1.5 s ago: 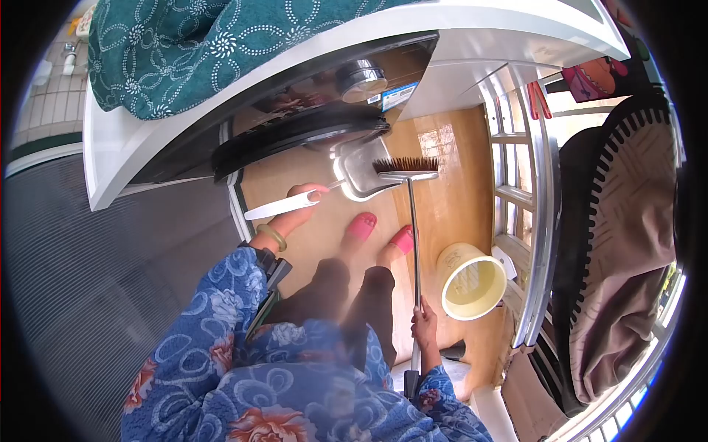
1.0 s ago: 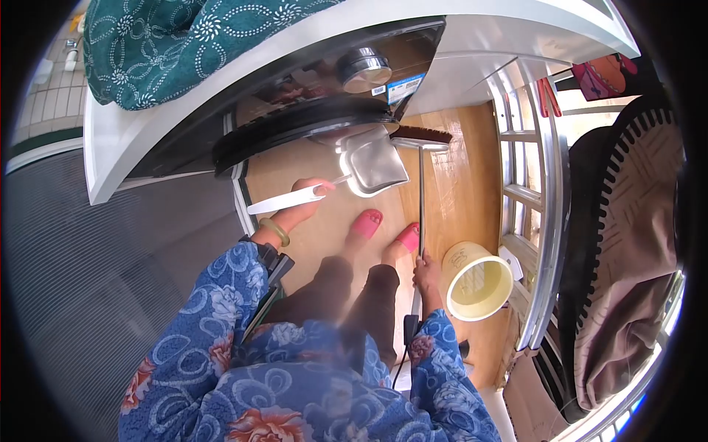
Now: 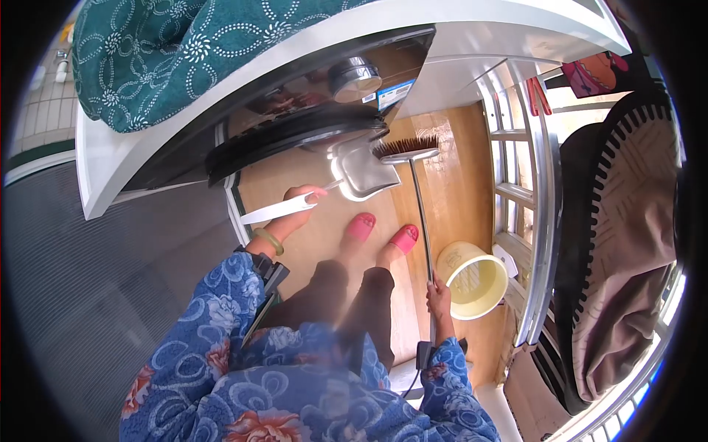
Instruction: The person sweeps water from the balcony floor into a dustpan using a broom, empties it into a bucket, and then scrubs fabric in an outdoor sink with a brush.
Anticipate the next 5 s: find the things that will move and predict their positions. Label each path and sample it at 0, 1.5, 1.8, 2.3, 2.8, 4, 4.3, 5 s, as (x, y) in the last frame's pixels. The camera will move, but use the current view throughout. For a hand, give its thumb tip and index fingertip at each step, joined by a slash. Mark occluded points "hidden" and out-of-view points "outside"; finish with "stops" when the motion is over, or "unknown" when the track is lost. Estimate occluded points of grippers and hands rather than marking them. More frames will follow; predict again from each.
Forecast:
long-handled metal dustpan: (362, 169) (419, 218) (477, 337) (495, 395) (499, 377) (384, 172) (387, 157) (384, 158)
metal-handled broom with brown bristles: (410, 157) (415, 274) (416, 290) (418, 297) (419, 294) (471, 136) (454, 127) (442, 132)
left hand: (316, 199)/(324, 195) (346, 222)/(337, 228) (387, 335)/(371, 330) (438, 402)/(439, 397) (446, 376)/(438, 371) (322, 183)/(321, 191) (329, 170)/(326, 178) (323, 171)/(320, 178)
right hand: (428, 283)/(433, 270) (393, 360)/(401, 351) (388, 357)/(394, 352) (382, 350)/(385, 345) (385, 349)/(388, 342) (428, 215)/(433, 211) (415, 207)/(419, 204) (426, 230)/(434, 222)

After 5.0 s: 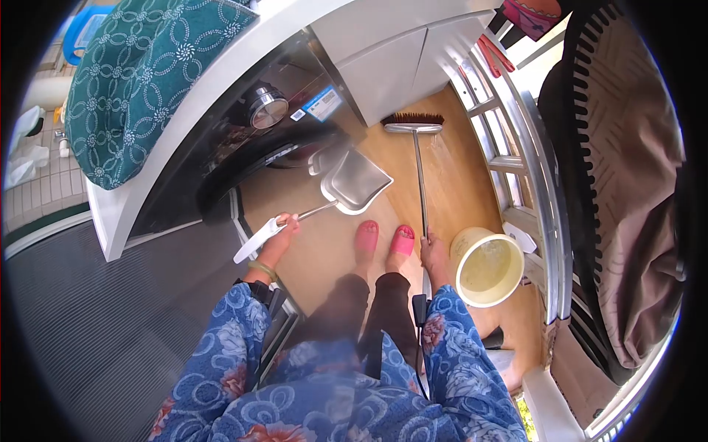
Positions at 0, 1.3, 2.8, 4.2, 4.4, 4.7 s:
metal-handled broom with brown bristles: (414, 129) (385, 184) (396, 190) (399, 132) (393, 149) (422, 147)
left hand: (295, 217)/(295, 224) (301, 228)/(297, 236) (314, 217)/(310, 224) (283, 208)/(284, 212) stops
right hand: (424, 240)/(431, 228) (433, 301)/(436, 287) (426, 313)/(429, 301) (419, 244)/(422, 232) (439, 261)/(442, 248) (444, 268)/(448, 254)

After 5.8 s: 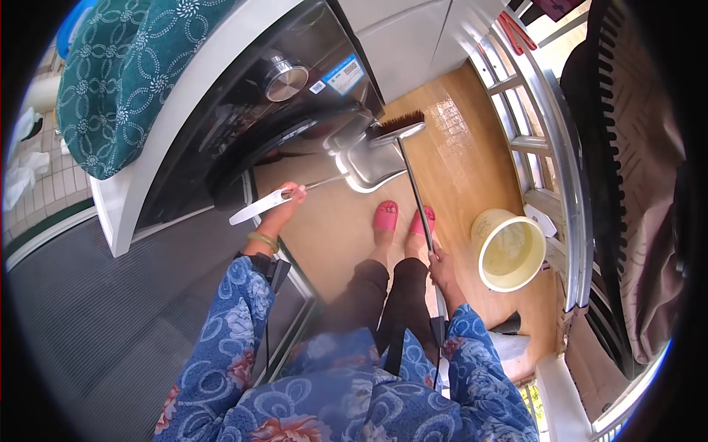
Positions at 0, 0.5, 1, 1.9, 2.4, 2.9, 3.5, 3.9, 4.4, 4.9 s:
long-handled metal dustpan: (368, 164) (376, 161) (387, 162) (387, 161) (370, 157) (370, 163) (374, 179) (479, 316) (535, 436) (542, 418)
metal-handled broom with brown bristles: (397, 135) (444, 107) (435, 138) (445, 132) (398, 174) (416, 128) (444, 249) (455, 291) (461, 319) (464, 323)
left hand: (302, 187)/(301, 196) (302, 187)/(302, 194) (304, 188)/(303, 194) (303, 189)/(302, 195) (304, 190)/(302, 196) (304, 190)/(301, 198) (311, 203)/(310, 207) (352, 350)/(351, 343) outside (490, 433)/(489, 434)
right hand: (431, 252)/(434, 239) (440, 218)/(447, 207) (454, 275)/(458, 260) (455, 263)/(457, 251) (435, 298)/(436, 285) (428, 240)/(429, 232) (456, 359)/(463, 346) (446, 370)/(451, 362) (441, 369)/(443, 363) (439, 369)/(440, 366)

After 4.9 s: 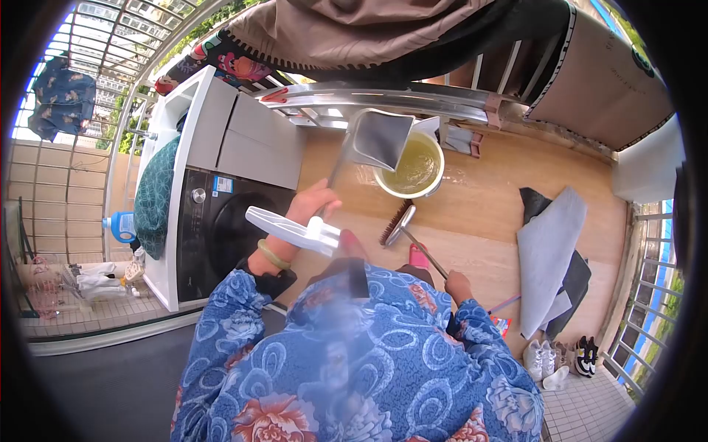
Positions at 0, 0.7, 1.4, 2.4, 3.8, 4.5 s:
long-handled metal dustpan: (378, 139) (280, 207) (271, 198) (267, 199) (266, 199) (263, 203)
metal-handled broom with brown bristles: (400, 225) (350, 202) (286, 148) (281, 151) (281, 173) (285, 184)
left hand: (336, 203)/(331, 203) (244, 240)/(247, 245) (248, 233)/(252, 236) stops
right hand: (448, 281)/(450, 280) (416, 244)/(423, 244) (326, 180)/(331, 176) (325, 173)/(328, 167) (335, 182)/(338, 178) (338, 200)/(341, 195)

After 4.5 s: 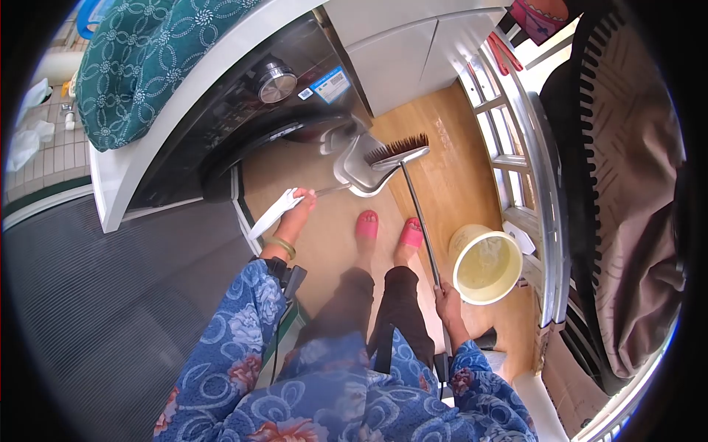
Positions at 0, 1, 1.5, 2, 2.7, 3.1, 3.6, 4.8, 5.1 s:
metal-handled broom with brown bristles: (400, 159) (439, 118) (407, 163) (395, 136) (407, 122) (419, 140) (403, 122) (424, 134) (382, 162)
left hand: (311, 192)/(310, 195) (303, 199)/(302, 203) (304, 200)/(302, 204) (305, 198)/(301, 204) (287, 190)/(286, 195) stops
right hand: (436, 285)/(441, 274) (436, 232)/(442, 224) (436, 295)/(440, 283) (416, 253)/(421, 242) (416, 238)/(421, 228) (431, 275)/(436, 262) (415, 243)/(422, 231) (434, 260)/(438, 250) (411, 276)/(415, 266)

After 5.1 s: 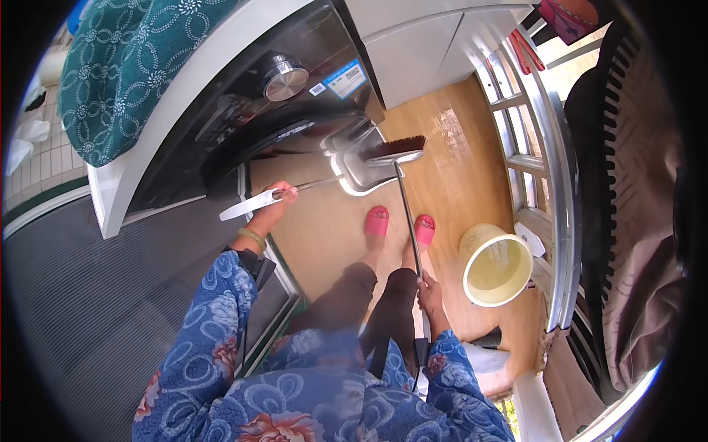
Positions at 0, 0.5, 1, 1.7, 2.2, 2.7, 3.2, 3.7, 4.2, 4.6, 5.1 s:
long-handled metal dustpan: (361, 167) (372, 163) (389, 158) (386, 162) (374, 165) (376, 167) (391, 204) (499, 418) (506, 440) (511, 417) (418, 344)
metal-handled broom with brown bristles: (395, 158) (445, 136) (455, 131) (461, 121) (464, 138) (390, 194) (431, 288) (441, 324) (444, 342) (446, 338) (444, 297)
left hand: (295, 190)/(293, 195) (304, 191)/(303, 195) (323, 175)/(317, 181) (324, 175)/(317, 180) (323, 175)/(319, 179) (326, 179)/(318, 183) (318, 219)/(313, 224) outside/(391, 438) outside (459, 439)/(453, 435) (328, 356)/(325, 354)
right hand: (420, 277)/(424, 267) (473, 263)/(477, 251) (463, 245)/(465, 240) (459, 229)/(462, 224) (460, 259)/(462, 251) (428, 326)/(422, 319) (425, 380)/(433, 372) (417, 385)/(420, 383) (410, 386)/(412, 382) (414, 386)/(416, 382) (429, 370)/(432, 365)

